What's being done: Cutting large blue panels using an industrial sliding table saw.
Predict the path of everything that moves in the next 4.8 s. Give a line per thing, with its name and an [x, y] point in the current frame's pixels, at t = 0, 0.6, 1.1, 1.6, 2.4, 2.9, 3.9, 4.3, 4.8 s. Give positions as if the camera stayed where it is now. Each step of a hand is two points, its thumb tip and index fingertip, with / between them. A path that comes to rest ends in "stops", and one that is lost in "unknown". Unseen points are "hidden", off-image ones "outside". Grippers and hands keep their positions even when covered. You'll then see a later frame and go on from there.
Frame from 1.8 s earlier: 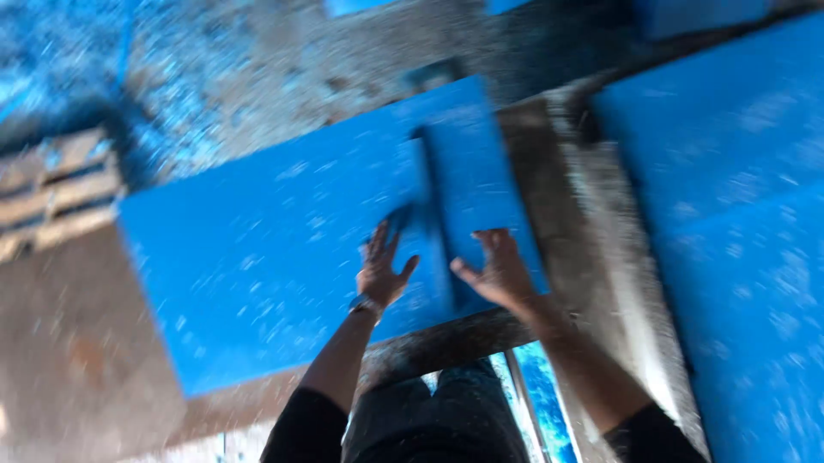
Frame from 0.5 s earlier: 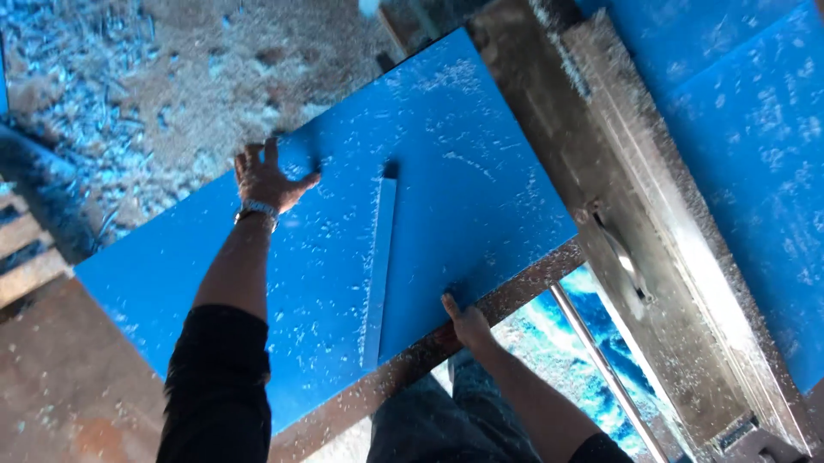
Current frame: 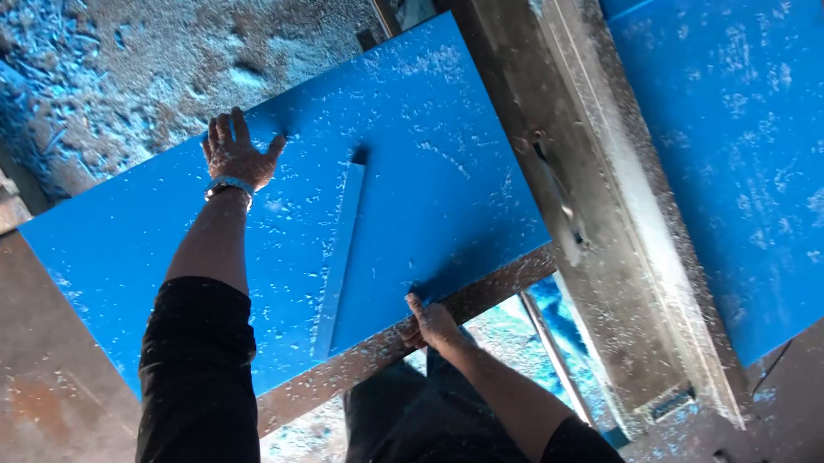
large blue panel: [294, 216] [387, 338] [413, 441] [438, 456] outside [449, 452] [470, 436] [495, 383] [498, 438]
blue push stick: [340, 255] [340, 255] [340, 255] [340, 255] [340, 255] [340, 255] [340, 255] [340, 255] [585, 419]
rusty metal sliding saw table: [58, 373] outside outside outside outside stops
left hand: [286, 137]/[236, 111] [385, 271]/[345, 238] [427, 444]/[403, 416] outside outside outside outside [378, 454]/[327, 455] outside
right hand: [400, 300]/[409, 335] [475, 402]/[474, 428] outside outside outside [628, 443]/[623, 447] [639, 433]/[634, 449] outside/[563, 459] outside

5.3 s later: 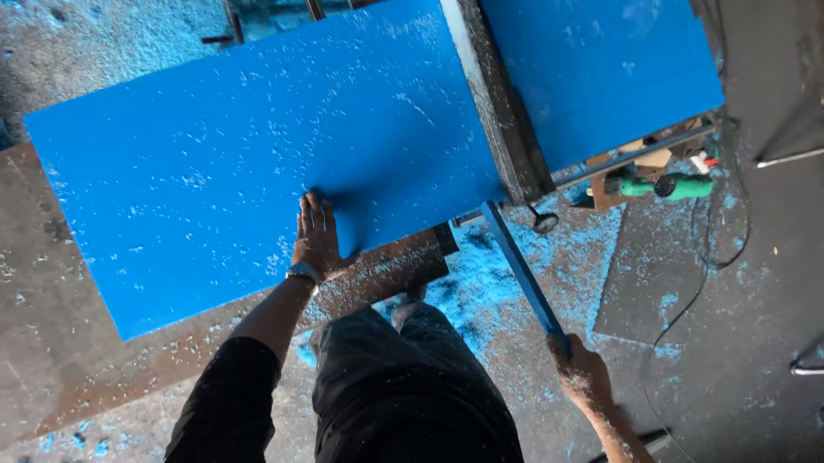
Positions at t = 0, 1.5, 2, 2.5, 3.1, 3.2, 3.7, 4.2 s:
large blue panel: [277, 154] [283, 159] [284, 156] [279, 148] [271, 131] [270, 126] [253, 78] [236, 51]
blue push stick: [527, 279] [530, 275] [528, 267] [527, 261] [522, 246] [521, 243] [507, 201] [496, 178]
rusty metal sliding saw table: [45, 309] outside outside outside outside outside [7, 224] outside
left hand: [358, 253]/[322, 203] [351, 259]/[321, 203] [349, 254]/[321, 200] [345, 248]/[317, 192] [339, 236]/[309, 179] [337, 232]/[307, 174] [324, 194]/[290, 131] [311, 173]/[275, 110]
right hand: [547, 344]/[554, 354] [553, 332]/[570, 345] [552, 329]/[569, 340] [549, 323]/[567, 335] [542, 307]/[560, 318] [541, 300]/[559, 314] [525, 254]/[545, 264] [512, 228]/[532, 240]

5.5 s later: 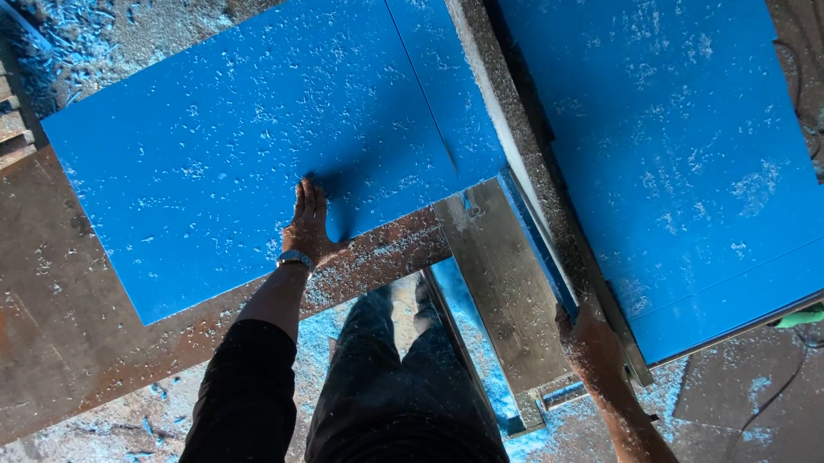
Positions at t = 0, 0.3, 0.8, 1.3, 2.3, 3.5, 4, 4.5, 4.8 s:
large blue panel: [270, 135] [254, 117] [222, 94] [205, 51] outside outside outside outside [239, 34]
blue push stick: [539, 244] [529, 221] [519, 168] [364, 100] [309, 37] stops
narrow blue panel strip: [444, 77] [436, 57] [414, 4] outside outside [644, 11] [634, 10] outside outside
rusty metal sliding saw table: [58, 302] [54, 274] [44, 240] [26, 75] stops
left hand: [347, 246]/[316, 187] [342, 229]/[311, 168] [327, 207]/[297, 151] [322, 158]/[298, 125] [333, 86]/[288, 42] [320, 107]/[276, 63] [322, 108]/[278, 71] [337, 72]/[297, 41] [353, 89]/[327, 67]
right hand: [561, 314]/[578, 323] [553, 293]/[573, 307] [541, 241]/[570, 256] [403, 182]/[424, 184] outside [612, 16]/[662, 43] [608, 15]/[653, 33] outside [359, 113]/[375, 94]

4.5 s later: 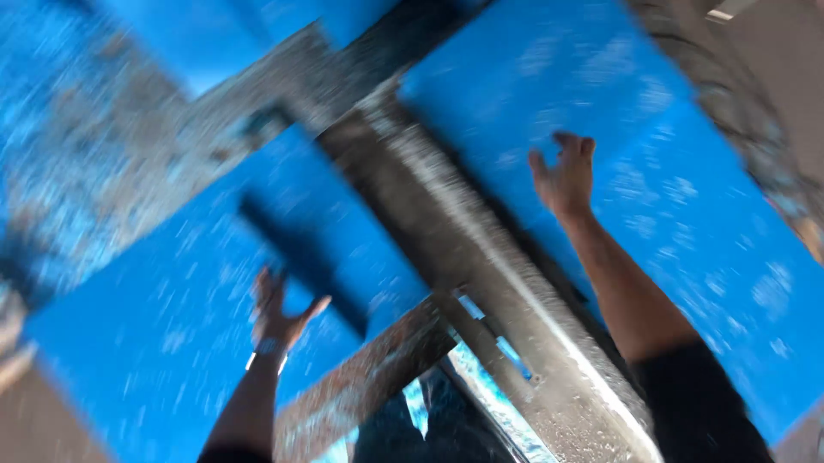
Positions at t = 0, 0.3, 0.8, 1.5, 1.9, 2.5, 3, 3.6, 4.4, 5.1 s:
large blue panel: [232, 322] [228, 302] [243, 311] [237, 360] [264, 395] outside outside outside outside outside
rusty metal sliding saw table: [39, 431] [39, 431] [39, 431] outside outside outside outside outside stops
left hand: [333, 292]/[283, 262] [349, 284]/[315, 261] [272, 232]/[241, 208] [250, 271]/[212, 236] [266, 303]/[228, 271] [323, 394]/[279, 372] [353, 457]/[313, 433] outside outside outside
right hand: [529, 160]/[553, 149] [363, 313]/[373, 288] [365, 377]/[377, 389] [350, 411]/[362, 421] [366, 451]/outside outside outside outside outside [537, 449]/[574, 442]

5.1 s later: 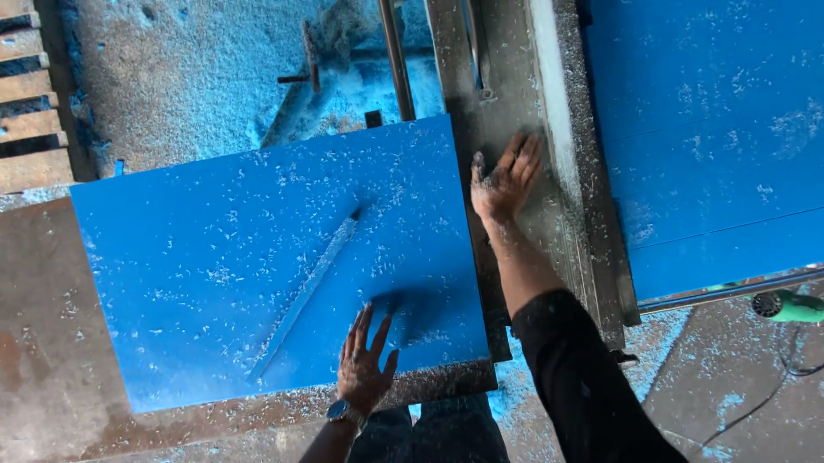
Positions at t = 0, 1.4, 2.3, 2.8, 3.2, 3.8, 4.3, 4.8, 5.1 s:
large blue panel: [286, 264] [113, 310] [315, 250] [358, 234] [362, 228] [376, 221] [378, 224] [389, 242] [381, 251]
blue push stick: [304, 296] [304, 296] [304, 296] [304, 296] [304, 296] [304, 296] [304, 296] [482, 391] outside
left hand: [396, 347]/[390, 312] [0, 355]/[56, 301] [164, 244]/[145, 242] [196, 235]/[171, 233] [198, 230]/[184, 232] [205, 223]/[197, 225] [265, 255]/[222, 228] [399, 356]/[395, 302] [418, 342]/[406, 297]
right hand: [480, 157]/[521, 138] [103, 352]/[97, 306] [453, 328]/[469, 361] [501, 310]/[504, 330] [495, 302]/[504, 334] [512, 331]/[523, 315] [383, 278]/[416, 287] [500, 378]/[514, 367] outside

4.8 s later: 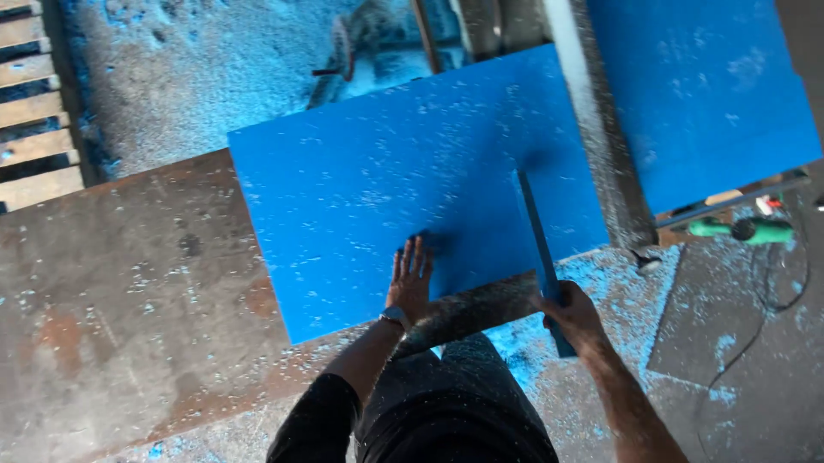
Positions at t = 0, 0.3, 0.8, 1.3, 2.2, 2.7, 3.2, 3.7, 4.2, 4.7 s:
large blue panel: [422, 193] [418, 196] [432, 199] [434, 196] [432, 184] [423, 173] [422, 163] [416, 133] [402, 79] [386, 37]
blue push stick: [543, 257] [612, 313] [634, 325] [635, 322] [629, 303] [624, 293] [623, 285] [618, 257] [603, 201] [590, 158]
rusty metal sliding saw table: [116, 315] [116, 315] [116, 315] [206, 331] [200, 313] [192, 298] [193, 291] [192, 252] [191, 183] [181, 131]
left hand: [439, 304]/[431, 251] [455, 289]/[442, 243] [460, 295]/[439, 245] [458, 296]/[440, 244] [458, 276]/[440, 228] [451, 270]/[435, 218] [448, 264]/[433, 210] [443, 239]/[427, 183] [429, 193]/[408, 133] [417, 156]/[393, 93]
right hand: [541, 293]/[550, 290] [623, 374]/[619, 375] [661, 388]/[670, 398] [661, 385]/[673, 400] [654, 368]/[667, 380] [649, 357]/[662, 370] [646, 349]/[661, 360] [641, 319]/[656, 331] [627, 261]/[642, 273] [613, 215]/[629, 228]

